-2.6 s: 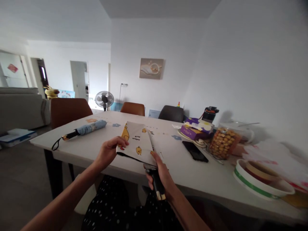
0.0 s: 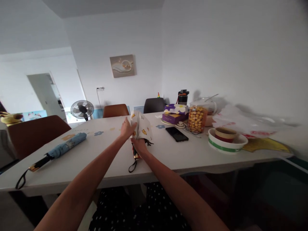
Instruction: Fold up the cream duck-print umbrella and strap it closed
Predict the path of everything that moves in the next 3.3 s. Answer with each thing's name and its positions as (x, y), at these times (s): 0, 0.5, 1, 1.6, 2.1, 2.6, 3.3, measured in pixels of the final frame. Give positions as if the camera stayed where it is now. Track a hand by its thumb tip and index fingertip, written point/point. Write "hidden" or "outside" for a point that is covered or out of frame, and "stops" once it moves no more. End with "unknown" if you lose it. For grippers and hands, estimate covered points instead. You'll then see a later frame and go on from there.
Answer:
cream duck-print umbrella: (139, 130) (140, 130) (142, 130) (130, 130) (130, 130) (132, 128) (124, 136)

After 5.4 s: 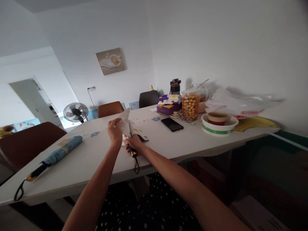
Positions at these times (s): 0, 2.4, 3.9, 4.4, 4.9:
left hand: (118, 123)/(121, 120) (121, 127)/(127, 128) unknown

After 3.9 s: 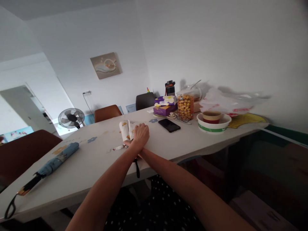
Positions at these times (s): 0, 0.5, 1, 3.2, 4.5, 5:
cream duck-print umbrella: hidden (128, 132) (125, 135) (115, 139) (120, 137) (128, 136)

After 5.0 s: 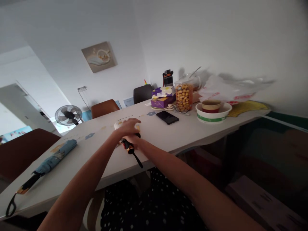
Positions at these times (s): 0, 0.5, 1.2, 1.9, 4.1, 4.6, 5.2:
cream duck-print umbrella: (125, 130) (130, 127) (124, 127) (120, 130) (115, 129) stops
left hand: (136, 129)/(139, 122) (131, 118)/(133, 116) (107, 128)/(109, 123) (109, 124)/(108, 126) (115, 129)/(116, 128) (110, 129)/(112, 128) (102, 130)/(99, 128)

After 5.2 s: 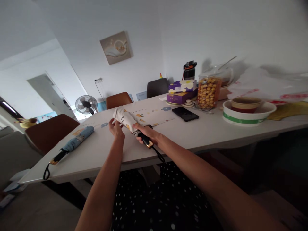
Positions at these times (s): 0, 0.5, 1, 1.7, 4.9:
cream duck-print umbrella: (129, 122) (128, 124) (136, 119) (127, 129) (137, 169)
left hand: (118, 120)/(115, 118) (112, 120)/(113, 120) (119, 116)/(123, 117) (122, 119)/(125, 118) (139, 149)/(161, 151)
right hand: (132, 125)/(133, 131) (132, 127)/(133, 133) (134, 123)/(137, 131) (127, 134)/(130, 134) (133, 136)/(148, 135)

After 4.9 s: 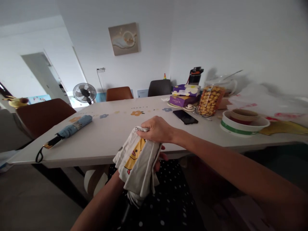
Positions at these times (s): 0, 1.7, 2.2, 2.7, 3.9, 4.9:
cream duck-print umbrella: (139, 162) (142, 141) (149, 142) (151, 141) (154, 142) (151, 148)
right hand: (138, 131)/(153, 131) (142, 130)/(148, 120) (148, 124)/(148, 121) (151, 123)/(148, 124) (157, 122)/(151, 127) (149, 130)/(150, 132)

